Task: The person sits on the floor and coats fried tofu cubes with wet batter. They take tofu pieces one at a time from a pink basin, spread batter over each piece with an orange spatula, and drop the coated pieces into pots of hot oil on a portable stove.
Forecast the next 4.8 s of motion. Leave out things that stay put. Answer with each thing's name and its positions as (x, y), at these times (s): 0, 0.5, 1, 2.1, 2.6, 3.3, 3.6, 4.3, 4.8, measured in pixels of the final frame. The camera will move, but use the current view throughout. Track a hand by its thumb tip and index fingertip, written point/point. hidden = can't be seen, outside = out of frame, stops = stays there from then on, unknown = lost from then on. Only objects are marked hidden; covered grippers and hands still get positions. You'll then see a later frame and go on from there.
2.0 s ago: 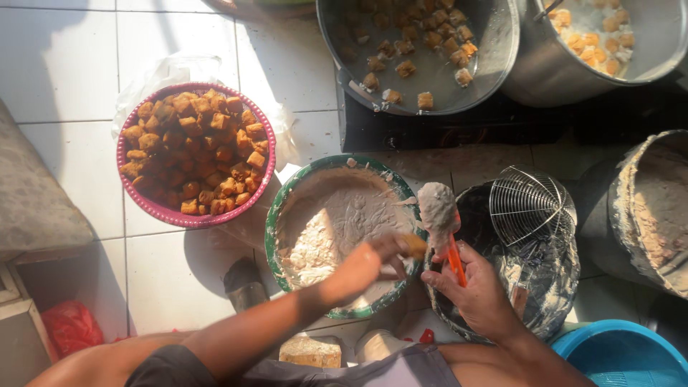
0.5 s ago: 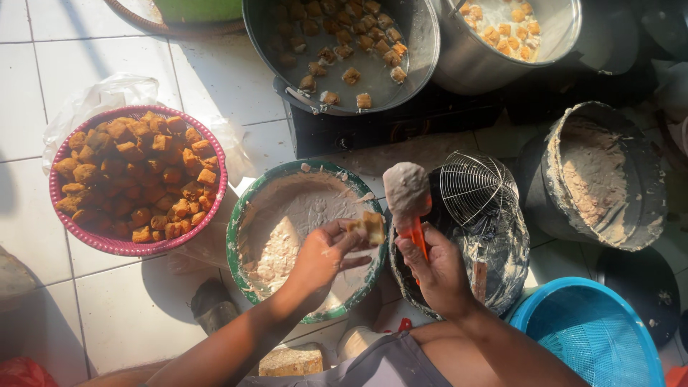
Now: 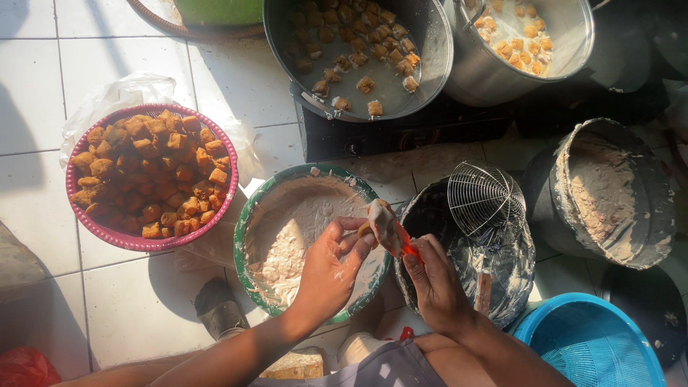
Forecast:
orange spatula: (394, 233) (416, 227) (414, 238) (433, 225) (425, 232) (411, 235) (418, 229) (420, 227) (435, 230)
fried tofu cube: (368, 229) (377, 226) (340, 201) (371, 46) stops
fried tofu cube: hidden hidden hidden hidden hidden (169, 223) (275, 170) (394, 256) (397, 270)
left hand: (369, 240)/(370, 227) (365, 248)/(368, 213) (336, 222)/(330, 195) (338, 110)/(325, 83) (197, 210)/(171, 194) (179, 205)/(170, 194) (277, 173)/(280, 161) (392, 264)/(398, 249) (397, 277)/(402, 263)
right hand: (409, 254)/(400, 253) (428, 251)/(432, 241) (428, 260)/(435, 247) (450, 241)/(424, 258) (444, 243)/(419, 264) (429, 248)/(404, 268) (415, 255)/(402, 260) (398, 276)/(400, 263) (411, 276)/(413, 265)

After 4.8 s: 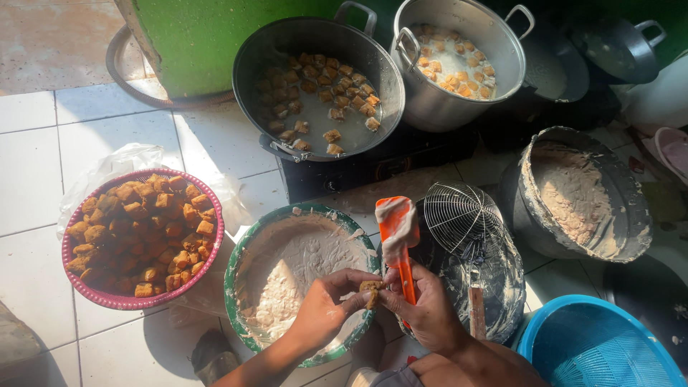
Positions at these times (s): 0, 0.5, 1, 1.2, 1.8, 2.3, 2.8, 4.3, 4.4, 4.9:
orange spatula: (401, 246) (400, 239) (400, 242) (373, 254) (390, 245) (373, 253) (382, 245) (350, 313) (339, 307) (317, 338)
fried tofu cube: (371, 289) (375, 279) (363, 262) (357, 261) (327, 232) (338, 259) (305, 240) hidden hidden hidden
left hand: (371, 295)/(376, 282) (363, 283)/(364, 281) (352, 268)/(363, 265) (355, 272)/(360, 262) (310, 243)/(327, 242) (316, 260)/(334, 250) (312, 255)/(297, 224) (179, 274)/(159, 266) (180, 274)/(161, 267) (159, 272)/(148, 263)
right hand: (385, 294)/(387, 283) (388, 286)/(385, 275) (401, 275)/(384, 277) (398, 279)/(377, 284) (403, 276)/(396, 269) (385, 268)/(377, 250) (404, 265)/(399, 245) (369, 310)/(363, 306) (352, 307)/(351, 302) (330, 338)/(326, 339)

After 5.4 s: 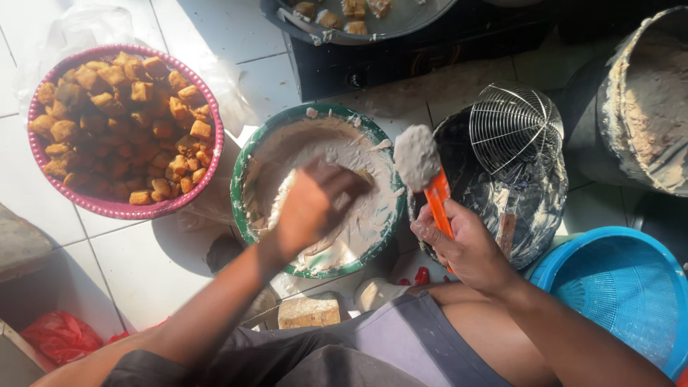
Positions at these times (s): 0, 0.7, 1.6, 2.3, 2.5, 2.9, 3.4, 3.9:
orange spatula: (430, 185) (438, 176) (419, 193) (416, 205) (459, 173) (490, 167) (494, 172) (489, 173)
fried tofu cube: (362, 180) (413, 225) (374, 214) (335, 197) (314, 161) outside outside hidden
left hand: (357, 199)/(362, 189) (406, 254)/(395, 235) (378, 212)/(373, 185) (336, 201)/(348, 185) (322, 168)/(328, 161) (331, 17)/outside (195, 171)/(173, 169) (205, 172)/(180, 162)
right hand: (418, 227)/(420, 225) (418, 231)/(415, 214) (435, 225)/(408, 221) (450, 221)/(453, 199) (470, 210)/(457, 193) (491, 206)/(465, 192) (507, 201)/(466, 203) (502, 205)/(462, 207)

